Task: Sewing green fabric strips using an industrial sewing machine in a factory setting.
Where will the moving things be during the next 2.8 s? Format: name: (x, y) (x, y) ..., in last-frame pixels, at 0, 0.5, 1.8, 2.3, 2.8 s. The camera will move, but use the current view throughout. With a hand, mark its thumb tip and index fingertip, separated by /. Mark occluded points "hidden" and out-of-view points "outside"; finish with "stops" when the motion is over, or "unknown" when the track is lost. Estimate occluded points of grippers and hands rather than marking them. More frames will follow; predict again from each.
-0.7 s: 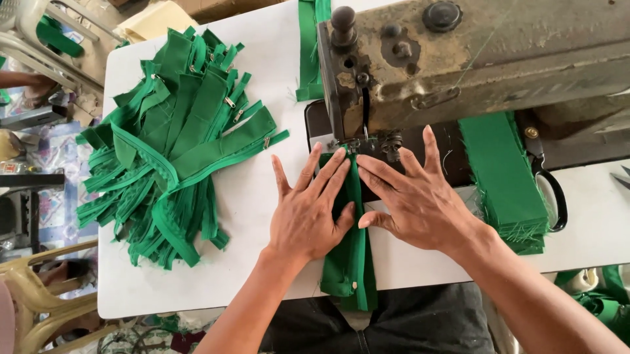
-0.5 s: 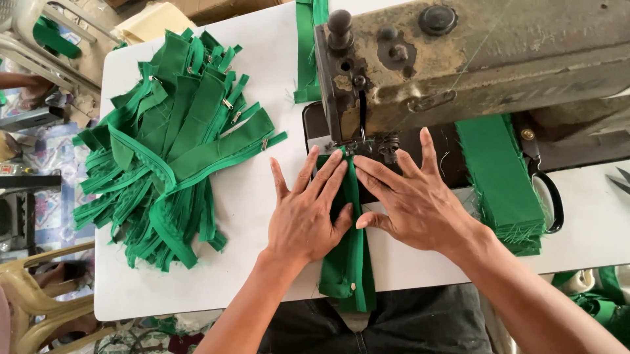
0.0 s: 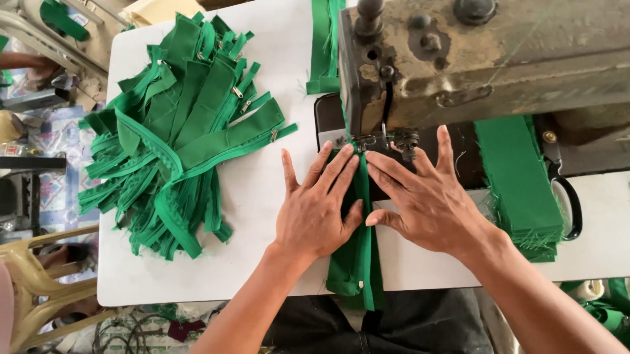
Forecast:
green fabric strip with zipper: (357, 231) (362, 231) (368, 234) stops
left hand: (363, 201)/(356, 157) (364, 202)/(359, 160) (367, 200)/(369, 166) stops
right hand: (370, 223)/(370, 163) (370, 220)/(370, 164) (590, 200)/(616, 188) unknown

